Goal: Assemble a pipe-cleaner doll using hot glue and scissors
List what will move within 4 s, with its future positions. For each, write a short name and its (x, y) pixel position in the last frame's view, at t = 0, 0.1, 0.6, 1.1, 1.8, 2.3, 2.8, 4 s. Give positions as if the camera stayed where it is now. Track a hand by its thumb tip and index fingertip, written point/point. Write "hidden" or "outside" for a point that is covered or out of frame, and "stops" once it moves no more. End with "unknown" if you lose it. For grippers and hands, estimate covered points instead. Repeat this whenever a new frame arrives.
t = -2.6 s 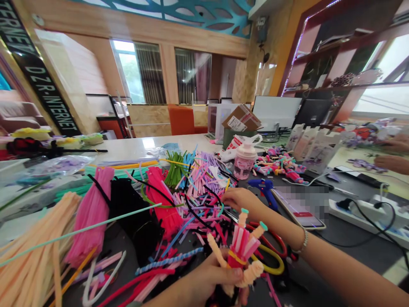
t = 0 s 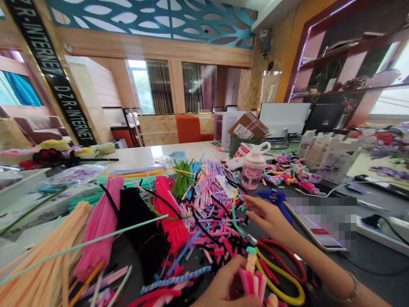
pipe-cleaner doll with pink skirt: (254, 288) (254, 290) (256, 293) (254, 292) (248, 301) outside stops
scissors with red and yellow handles: (272, 263) (272, 263) (272, 263) (272, 263) (272, 263) (272, 263) (272, 258) (287, 262)
teal and blue twisted pipe cleaner: hidden hidden hidden (252, 179) (239, 266) (233, 249) (223, 239) (213, 232)
left hand: outside/(255, 284) outside/(255, 285) outside/(261, 289) (264, 302)/(260, 282) (257, 302)/(245, 276) (228, 247)/(225, 269) (219, 238)/(218, 261) (209, 237)/(212, 263)
right hand: (248, 213)/(239, 199) (249, 206)/(242, 204) (253, 205)/(253, 208) (266, 194)/(264, 193) (276, 249)/(279, 262) (281, 260)/(276, 249) (287, 272)/(283, 269) (290, 306)/(272, 245)

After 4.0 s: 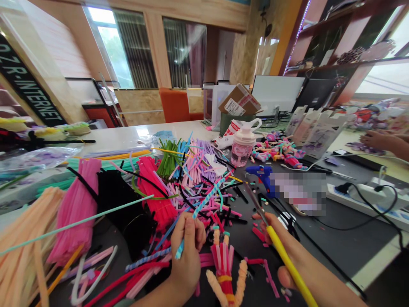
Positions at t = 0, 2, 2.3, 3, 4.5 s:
scissors with red and yellow handles: (270, 230) (263, 237) (266, 240) stops
teal and blue twisted pipe cleaner: (198, 210) (181, 193) hidden hidden hidden
left hand: (193, 215)/(197, 237) (195, 196)/(186, 189) (194, 196)/(171, 171) (201, 195)/(191, 187) (225, 183)/(218, 182)
right hand: (268, 265)/(256, 216) (270, 247)/(267, 236) unknown

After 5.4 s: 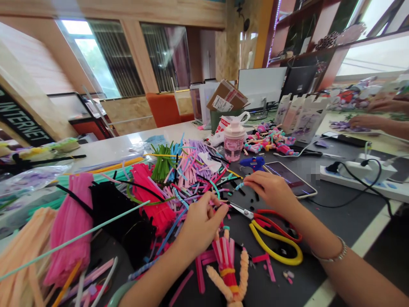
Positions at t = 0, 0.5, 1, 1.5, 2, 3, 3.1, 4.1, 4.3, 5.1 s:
pipe-cleaner doll with pink skirt: (228, 273) (228, 273) (232, 270) (237, 248) (222, 197) (214, 199) (214, 200) stops
blue hot glue gun: (254, 163) (254, 163) (256, 164) (254, 165) (269, 154) (274, 176) (271, 177) (262, 177) (263, 177) (263, 172)
short teal and blue twisted piece: (240, 186) (241, 192) (242, 196) stops
left hand: (227, 204)/(221, 210) (224, 232)/(209, 245) (227, 226)/(221, 236) (237, 207)/(227, 208) (221, 169)/(217, 174) (215, 176)/(217, 186) (215, 177)/(218, 185) (215, 179)/(218, 184) (215, 178)/(217, 185) (218, 184)/(215, 185)
right hand: (246, 182)/(243, 184) (257, 180)/(260, 186) (259, 178)/(265, 175) (256, 173)/(256, 174) (260, 166)/(256, 165) (258, 192)/(255, 190) (256, 191)/(255, 190) (250, 190)/(250, 191) (251, 189)/(248, 190) (252, 187)/(250, 187)

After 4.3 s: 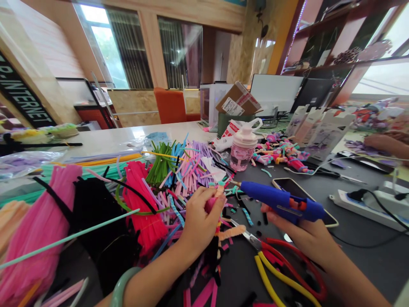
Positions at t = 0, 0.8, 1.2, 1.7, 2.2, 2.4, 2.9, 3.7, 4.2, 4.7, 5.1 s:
pipe-cleaner doll with pink skirt: (218, 226) (218, 225) (226, 226) (222, 221) (209, 206) (196, 204) (188, 206) (185, 214) stops
blue hot glue gun: (284, 203) (285, 197) (276, 196) (275, 194) (287, 188) (286, 188) (270, 192) (267, 193) (263, 199) (257, 204) (254, 203)
left hand: (221, 194)/(223, 203) (223, 200)/(219, 199) (236, 233)/(220, 217) (221, 226)/(217, 219) (213, 212)/(207, 207) (198, 207)/(191, 206) (184, 209)/(179, 210) (228, 215)/(219, 201) (222, 223)/(217, 217) (221, 224)/(218, 220) (222, 223)/(219, 222)
right hand: (265, 215)/(260, 213) (267, 212)/(264, 211) (264, 210)/(261, 211) (263, 207)/(263, 207) (271, 200)/(268, 202) (271, 200)/(269, 203) (265, 203)/(275, 213) (264, 204)/(269, 210) (259, 213)/(271, 220) (254, 218)/(270, 228) (252, 218)/(263, 226)

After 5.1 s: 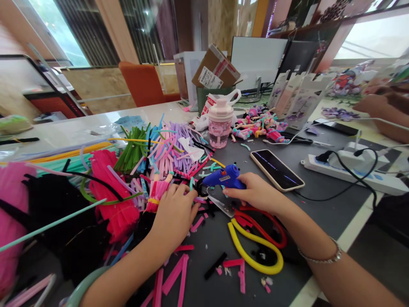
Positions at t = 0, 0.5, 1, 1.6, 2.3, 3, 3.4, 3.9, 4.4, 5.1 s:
blue hot glue gun: (224, 177) (224, 178) (225, 178) (224, 179) (225, 178) (231, 177) (234, 174) (238, 170) (243, 159) (236, 160)
short black pipe-cleaner piece: hidden hidden hidden hidden hidden hidden hidden hidden (197, 160) (186, 161)
left hand: (197, 201)/(196, 200) (196, 202)/(195, 201) (197, 202)/(195, 200) (196, 203)/(195, 201) (196, 203)/(195, 201) (191, 191)/(190, 188) (204, 195)/(196, 203) (197, 206)/(200, 213) (200, 173)/(198, 177) (184, 178)/(180, 171)
right hand: (223, 192)/(234, 198) (223, 193)/(232, 198) (226, 194)/(233, 199) (223, 193)/(234, 199) (227, 192)/(239, 198) (229, 190)/(243, 196) (231, 188)/(245, 194) (233, 184)/(246, 190) (237, 168)/(241, 175) (231, 169)/(236, 168)

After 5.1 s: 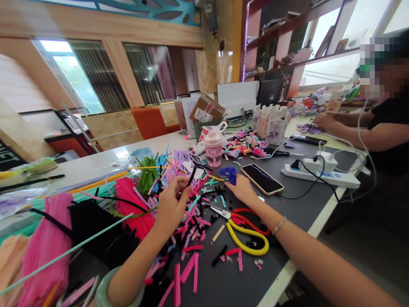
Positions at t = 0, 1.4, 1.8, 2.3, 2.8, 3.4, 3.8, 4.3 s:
scissors with red and yellow handles: (242, 226) (241, 212) (231, 221) (230, 219) (228, 223) (232, 227) (234, 218) (231, 225)
short black pipe-cleaner piece: (192, 176) (181, 181) (190, 183) (194, 184) hidden hidden hidden hidden
short pink pipe-cleaner piece: hidden hidden (195, 184) (196, 185) (200, 180) (198, 186) (200, 182) (201, 177)
left hand: (191, 186)/(188, 183) (174, 191)/(178, 194) (184, 194)/(187, 198) (187, 191)/(185, 198) (199, 185)/(196, 191) (198, 190)/(198, 193) (197, 186)/(198, 188) (199, 182)/(199, 186)
right hand: (226, 181)/(231, 180) (241, 229)/(243, 209) (223, 248)/(220, 216) (221, 232)/(231, 229) (222, 235)/(229, 235) (223, 239)/(235, 239) (234, 237)/(232, 215) (231, 217)/(227, 211)

